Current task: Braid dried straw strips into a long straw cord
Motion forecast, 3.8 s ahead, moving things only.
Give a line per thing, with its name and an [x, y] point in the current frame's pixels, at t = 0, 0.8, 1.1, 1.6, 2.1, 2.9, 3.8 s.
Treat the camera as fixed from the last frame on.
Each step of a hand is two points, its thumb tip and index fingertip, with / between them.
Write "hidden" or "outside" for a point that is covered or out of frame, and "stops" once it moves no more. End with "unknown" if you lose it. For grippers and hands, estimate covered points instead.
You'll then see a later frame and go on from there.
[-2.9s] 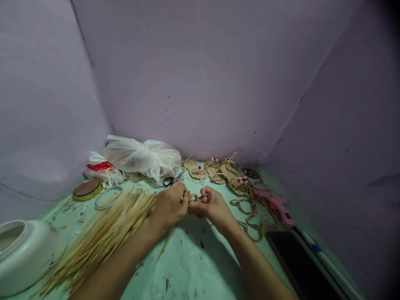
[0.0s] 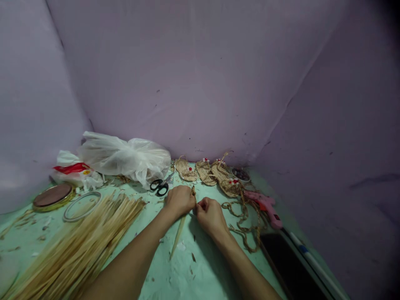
left hand: [189, 196]/[188, 198] [186, 203]/[185, 207] [187, 202]/[184, 205] [191, 196]/[185, 194] [192, 201]/[188, 202] [192, 204]/[190, 205] [192, 203]/[191, 205]
right hand: [199, 207]/[196, 211] [203, 203]/[199, 204] [202, 208]/[197, 209] [203, 192]/[200, 191] [194, 200]/[194, 199] [194, 205]/[193, 208] [216, 200]/[210, 193]

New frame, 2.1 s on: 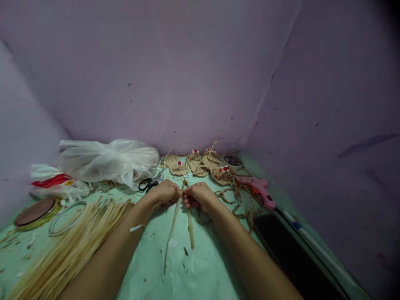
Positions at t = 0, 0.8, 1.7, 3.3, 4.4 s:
left hand: [181, 196]/[177, 197] [182, 199]/[180, 200] [181, 198]/[181, 200] [175, 186]/[175, 188] [157, 174]/[159, 171]
right hand: [185, 194]/[183, 194] [185, 199]/[184, 202] [206, 191]/[200, 184] [185, 196]/[187, 199] [188, 196]/[189, 199]

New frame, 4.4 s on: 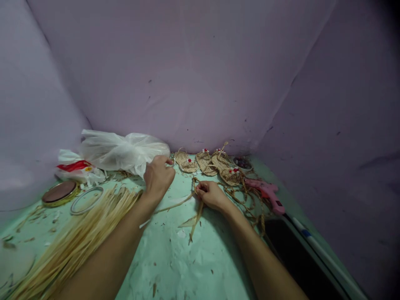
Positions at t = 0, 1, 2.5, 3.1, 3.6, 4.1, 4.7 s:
left hand: [169, 168]/[171, 165] [195, 192]/[194, 195] [185, 195]/[185, 197] [188, 189]/[191, 193] [193, 197]/[190, 196] unknown
right hand: [197, 193]/[197, 196] [195, 193]/[197, 194] [193, 194]/[194, 197] [196, 195]/[195, 196] [198, 198]/[195, 198] [195, 204]/[194, 205] [192, 192]/[192, 196]

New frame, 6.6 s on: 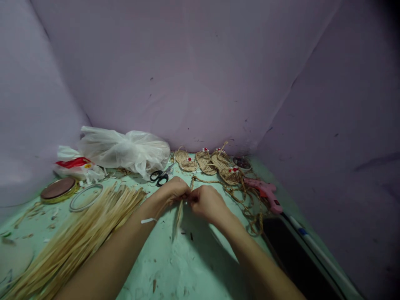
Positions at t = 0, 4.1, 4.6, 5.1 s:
braided straw cord: [191, 189] [182, 203] [191, 189] [191, 189]
single dried straw strip: hidden [163, 204] [204, 201] [211, 221]
right hand: [193, 202]/[192, 204] [161, 174]/[171, 172] [201, 198]/[199, 200] [196, 196]/[196, 196]

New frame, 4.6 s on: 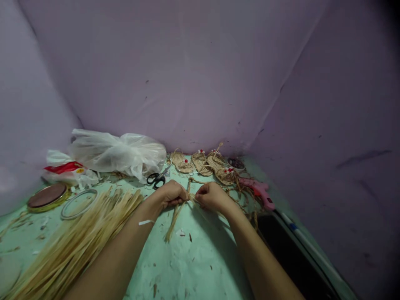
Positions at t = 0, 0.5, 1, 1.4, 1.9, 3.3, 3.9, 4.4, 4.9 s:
single dried straw strip: [201, 203] [209, 222] [210, 225] [217, 229] [208, 219] [208, 222] [211, 227] [213, 231] [214, 231]
right hand: [198, 199]/[196, 202] [193, 197]/[193, 197] [189, 200]/[190, 200] [191, 199]/[192, 197] [192, 199]/[193, 194] [189, 198]/[190, 198] [190, 194]/[192, 198] [190, 200]/[189, 200] [191, 199]/[190, 201]

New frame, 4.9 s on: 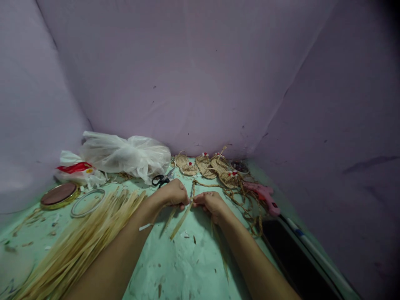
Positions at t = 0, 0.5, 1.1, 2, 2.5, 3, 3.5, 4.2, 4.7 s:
left hand: [188, 203]/[188, 205] [191, 202]/[193, 205] [196, 209]/[195, 209] [196, 198]/[195, 201] stops

